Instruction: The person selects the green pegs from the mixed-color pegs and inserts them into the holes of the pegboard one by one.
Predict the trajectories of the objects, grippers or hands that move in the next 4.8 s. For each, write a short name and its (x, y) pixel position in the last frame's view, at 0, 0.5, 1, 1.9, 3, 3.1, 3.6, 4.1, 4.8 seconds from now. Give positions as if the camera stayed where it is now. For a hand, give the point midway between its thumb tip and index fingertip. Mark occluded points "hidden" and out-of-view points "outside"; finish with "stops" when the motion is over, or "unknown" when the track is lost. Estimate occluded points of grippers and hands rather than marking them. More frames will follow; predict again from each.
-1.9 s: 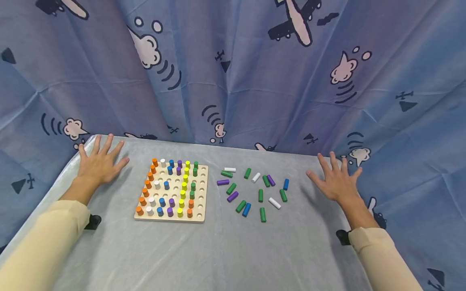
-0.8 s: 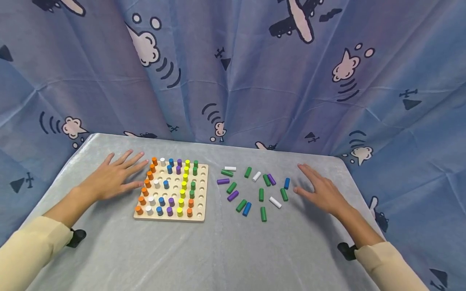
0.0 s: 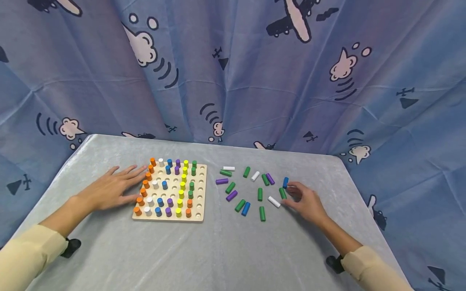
green peg: (282, 193) (282, 194) (283, 193) (284, 189) (270, 175) (266, 172) (236, 167) (218, 165) (205, 164)
right hand: (292, 193) (292, 194) (292, 194) (296, 187) (275, 174) (271, 171) (243, 162) (226, 160) (214, 158)

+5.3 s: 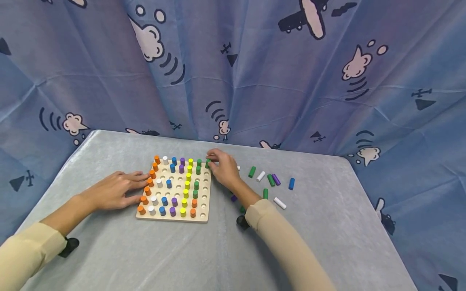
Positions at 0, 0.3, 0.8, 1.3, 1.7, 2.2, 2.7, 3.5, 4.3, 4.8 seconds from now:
green peg: (271, 180) (271, 180) (271, 180) (271, 180) (271, 180) (271, 180) (271, 180) (275, 180) (273, 178) (262, 171)
right hand: (216, 158) (215, 159) (237, 157) (268, 165) (278, 173) (277, 177) (277, 179) (283, 175) (279, 172) (268, 165)

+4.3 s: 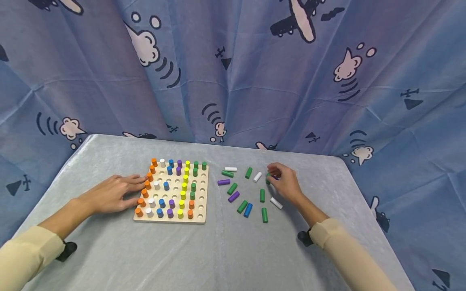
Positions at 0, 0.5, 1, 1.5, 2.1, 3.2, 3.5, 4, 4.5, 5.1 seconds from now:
green peg: (269, 178) (258, 171) (233, 167) (215, 169) (207, 171) (203, 172) stops
right hand: (275, 172) (264, 165) (239, 161) (222, 163) (214, 166) (210, 168) (210, 170) (225, 163) (250, 163) (256, 168)

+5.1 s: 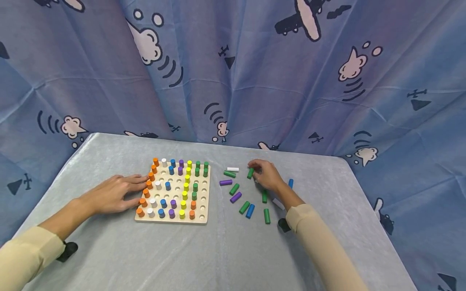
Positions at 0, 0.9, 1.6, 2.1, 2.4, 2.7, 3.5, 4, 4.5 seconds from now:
green peg: (250, 173) (247, 171) (247, 170) (243, 167) (240, 165) (228, 165) (203, 172) (197, 176) (195, 178)
right hand: (258, 169) (259, 171) (256, 168) (249, 166) (246, 162) (235, 162) (210, 166) (205, 172) (203, 174)

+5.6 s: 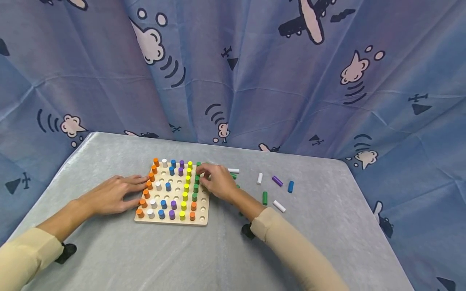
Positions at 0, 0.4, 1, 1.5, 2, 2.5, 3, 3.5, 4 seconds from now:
green peg: (230, 175) (230, 175) (230, 175) (230, 175) (231, 176) (228, 175) (216, 176) (207, 178) (205, 179)
right hand: (207, 175) (228, 167) (242, 174) (242, 175) (242, 172) (236, 170) (224, 170) (215, 173) (213, 174)

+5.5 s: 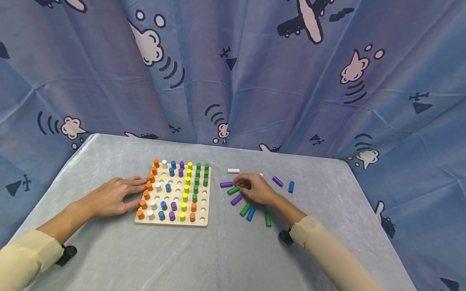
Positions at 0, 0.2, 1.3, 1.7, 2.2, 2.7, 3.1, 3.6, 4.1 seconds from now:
green peg: (234, 190) (233, 190) (228, 186) (224, 187) (216, 187) (207, 188) stops
right hand: (244, 187) (244, 186) (238, 181) (231, 181) (223, 181) (215, 182) (212, 182) (212, 183) (216, 180)

